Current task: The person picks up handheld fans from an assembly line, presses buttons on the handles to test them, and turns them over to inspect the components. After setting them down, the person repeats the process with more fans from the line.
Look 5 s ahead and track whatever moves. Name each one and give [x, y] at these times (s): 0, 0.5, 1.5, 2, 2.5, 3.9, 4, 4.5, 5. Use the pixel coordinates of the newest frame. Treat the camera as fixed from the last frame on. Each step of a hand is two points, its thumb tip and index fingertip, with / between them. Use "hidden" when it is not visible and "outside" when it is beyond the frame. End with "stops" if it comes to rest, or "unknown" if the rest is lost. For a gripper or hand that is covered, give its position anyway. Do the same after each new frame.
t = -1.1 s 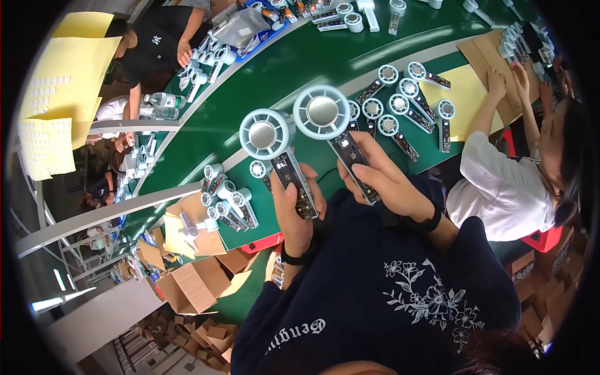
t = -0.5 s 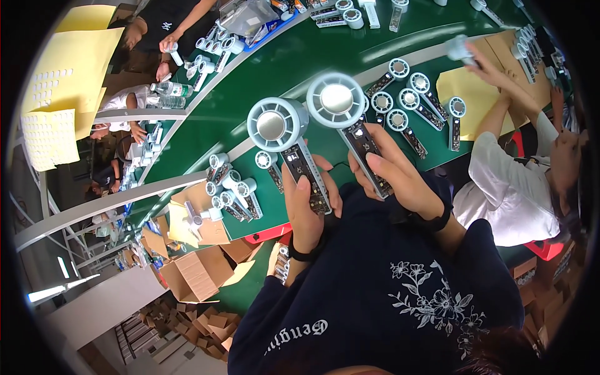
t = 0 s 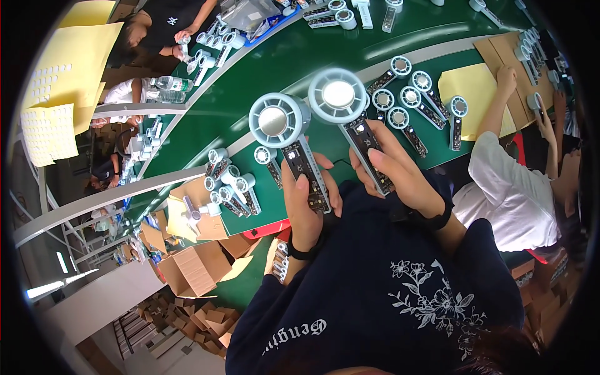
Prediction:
light blue handheld fan with exposed circuit board: [292, 146] [296, 145] [297, 143] [295, 144] [296, 145] [300, 150] [302, 152] [303, 158] [303, 159]
light blue handheld fan with exposed circuit board: [353, 124] [355, 123] [354, 124] [353, 124] [353, 125] [353, 131] [355, 132] [356, 140] [356, 140]
left hand: [296, 174]/[305, 139] [304, 170]/[305, 140] [303, 168]/[309, 142] [300, 171]/[308, 141] [301, 171]/[309, 139] [309, 174]/[308, 144] [307, 175]/[308, 148] [311, 172]/[309, 148] [314, 174]/[307, 145]

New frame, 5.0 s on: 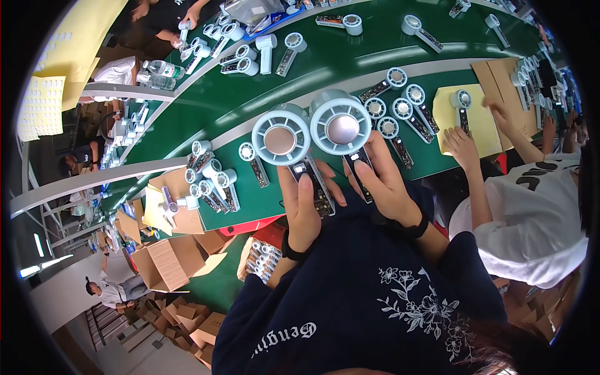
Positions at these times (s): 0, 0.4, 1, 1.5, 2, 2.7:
light blue handheld fan with exposed circuit board: [294, 159] [295, 159] [297, 158] [310, 153] [343, 129] [418, 115]
light blue handheld fan with exposed circuit board: [350, 145] [351, 145] [352, 144] [359, 136] [386, 117] [436, 122]
left hand: [304, 175]/[299, 146] [305, 174]/[301, 148] [305, 171]/[304, 146] [322, 175]/[318, 149] [364, 151]/[348, 123] [417, 133]/[408, 119]
right hand: [358, 162]/[350, 140] [358, 162]/[351, 140] [358, 161]/[352, 139] [368, 152]/[357, 134] [390, 134]/[383, 120] [423, 129]/[427, 124]

